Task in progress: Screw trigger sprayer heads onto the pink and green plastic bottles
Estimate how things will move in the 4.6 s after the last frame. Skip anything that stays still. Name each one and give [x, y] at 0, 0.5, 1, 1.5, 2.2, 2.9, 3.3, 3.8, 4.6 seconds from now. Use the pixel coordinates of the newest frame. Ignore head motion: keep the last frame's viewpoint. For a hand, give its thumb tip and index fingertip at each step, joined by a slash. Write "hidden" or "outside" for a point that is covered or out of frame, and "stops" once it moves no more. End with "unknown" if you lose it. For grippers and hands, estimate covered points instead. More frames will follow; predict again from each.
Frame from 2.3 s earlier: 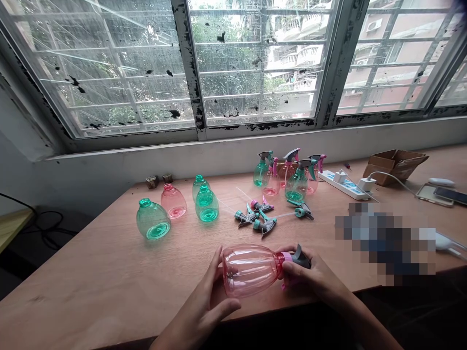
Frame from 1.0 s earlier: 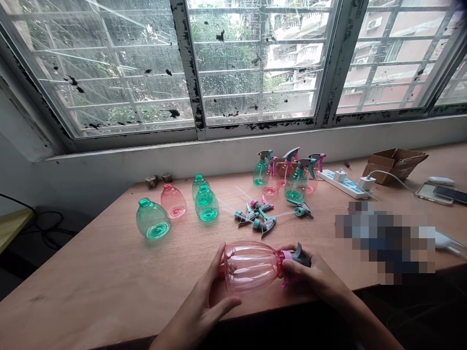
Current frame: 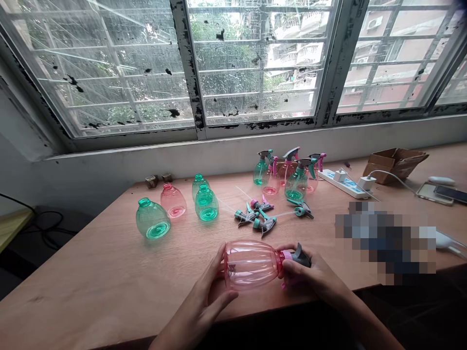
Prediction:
right hand: [282, 261]/[276, 255] [281, 261]/[275, 256] [281, 262]/[276, 257] [280, 262]/[275, 256] [282, 262]/[275, 256] [281, 261]/[280, 257] [281, 264]/[282, 261] [283, 258]/[283, 258] [283, 261]/[283, 262]

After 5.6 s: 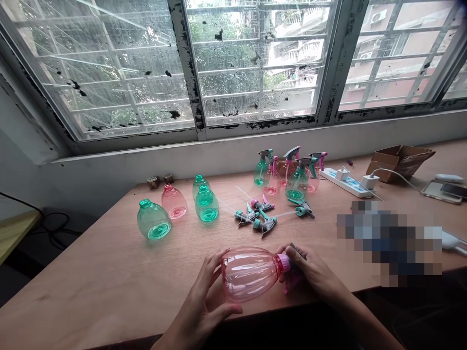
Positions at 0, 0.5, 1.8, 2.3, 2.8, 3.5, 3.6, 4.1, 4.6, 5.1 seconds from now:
pink plastic bottle: [250, 273] [294, 210] [324, 193] stops
pink and gray trigger sprayer head: [293, 260] [349, 210] [337, 171] [335, 170] [339, 168] stops
green plastic bottle: [154, 221] [154, 221] [154, 221] [154, 221] [154, 221] [155, 223] [161, 228] [246, 248] [226, 250] [227, 250]
teal and gray trigger sprayer head: [266, 226] [266, 226] [266, 226] [266, 226] [266, 226] [261, 229] [262, 233] [272, 250] [317, 241] [305, 245]
left hand: [239, 307]/[227, 253] [231, 294]/[227, 251] unknown
right hand: [284, 247]/[278, 260] [342, 211]/[339, 204] [330, 167]/[345, 164] [328, 163]/[348, 162] unknown

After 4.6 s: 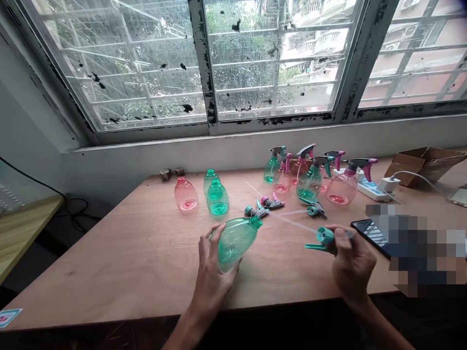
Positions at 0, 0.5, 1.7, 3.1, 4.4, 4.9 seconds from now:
green plastic bottle: [236, 241] [237, 241] [256, 258] stops
teal and gray trigger sprayer head: [330, 239] [317, 242] [304, 255] stops
left hand: [236, 255]/[227, 226] [233, 256]/[229, 226] [252, 277]/[235, 235] [251, 280]/[239, 234] [250, 282]/[235, 233] [250, 281]/[234, 234]
right hand: [333, 232]/[321, 233] [314, 234]/[310, 238] [285, 262]/[284, 254] [288, 260]/[284, 249] stops

